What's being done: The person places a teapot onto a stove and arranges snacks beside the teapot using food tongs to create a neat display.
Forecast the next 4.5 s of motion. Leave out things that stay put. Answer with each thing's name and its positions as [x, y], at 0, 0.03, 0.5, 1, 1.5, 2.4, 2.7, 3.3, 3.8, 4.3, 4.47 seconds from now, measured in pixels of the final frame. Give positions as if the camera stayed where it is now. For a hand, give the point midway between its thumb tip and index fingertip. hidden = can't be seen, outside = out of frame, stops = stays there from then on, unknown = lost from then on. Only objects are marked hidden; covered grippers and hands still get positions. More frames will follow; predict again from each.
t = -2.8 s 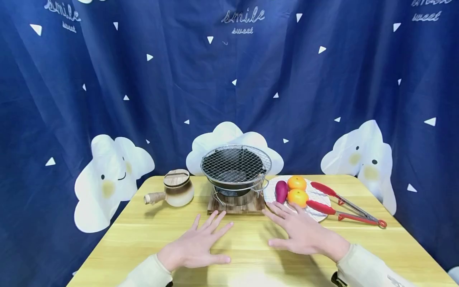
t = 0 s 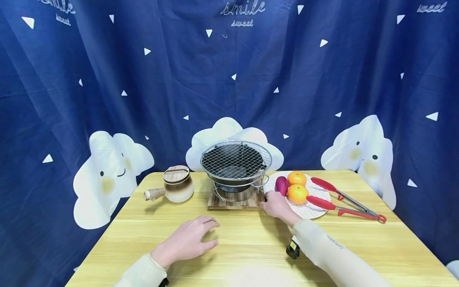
left hand: [217, 235] [217, 234] [208, 225] [189, 212] [175, 197] [158, 185] [155, 183] [156, 186] [156, 189] [155, 194] [155, 194]

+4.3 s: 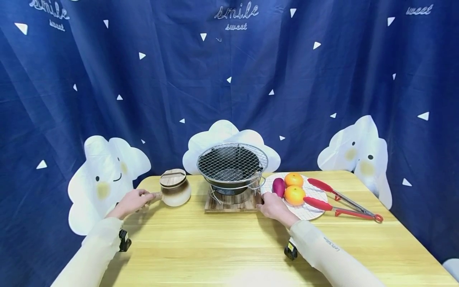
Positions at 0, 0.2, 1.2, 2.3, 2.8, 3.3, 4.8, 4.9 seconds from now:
brown and cream ceramic teapot with wooden lid: [175, 189] [175, 189] [175, 189] [176, 189] [175, 189] [175, 189] [176, 179] [175, 177]
left hand: [151, 198] [152, 198] [154, 196] [154, 197] [154, 197] [154, 197] [153, 186] [152, 184]

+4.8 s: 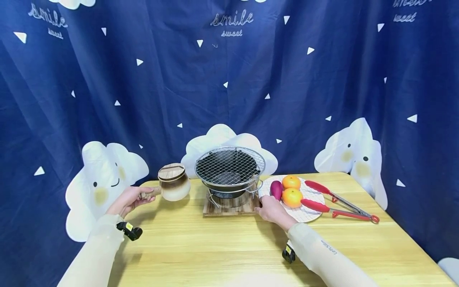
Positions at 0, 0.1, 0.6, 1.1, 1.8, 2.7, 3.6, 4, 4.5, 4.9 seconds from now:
brown and cream ceramic teapot with wooden lid: [174, 183] [173, 181] [173, 173] [170, 163] [174, 154] [190, 143] [208, 143] [215, 143] [221, 143] [220, 144]
left hand: [151, 190] [150, 189] [149, 180] [147, 170] [150, 159] [167, 148] [186, 144] [193, 144] [199, 144] [198, 145]

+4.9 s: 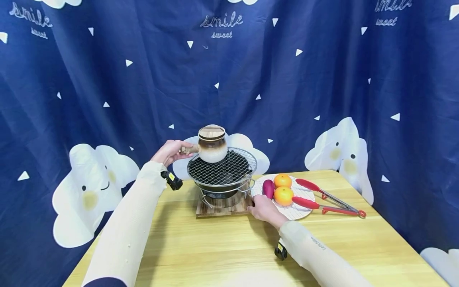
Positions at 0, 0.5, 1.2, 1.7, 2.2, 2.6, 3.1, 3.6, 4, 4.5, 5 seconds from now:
left hand: [190, 146] [189, 144] [176, 151] [171, 162] [175, 181] [181, 191] [188, 198] [193, 203] [195, 204] [198, 205] [198, 207]

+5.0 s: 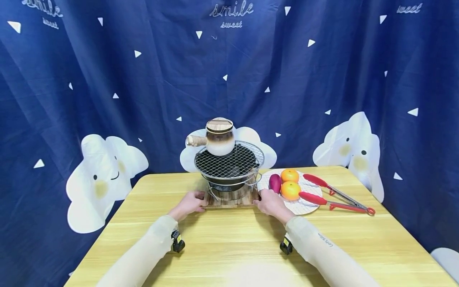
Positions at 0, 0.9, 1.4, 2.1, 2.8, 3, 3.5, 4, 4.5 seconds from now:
right hand: [256, 204] [262, 194] [280, 192] [306, 192] [319, 193] [324, 194] [331, 199] [335, 202] [335, 202]

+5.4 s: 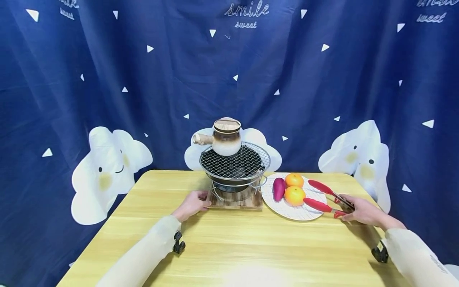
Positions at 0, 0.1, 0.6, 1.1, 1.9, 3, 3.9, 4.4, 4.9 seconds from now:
red and steel food tongs: [339, 205] [340, 205] [341, 202] [339, 203] [332, 200] [331, 201] [331, 200] stops
right hand: [339, 208] [340, 209] [342, 206] [340, 205] [330, 202] stops

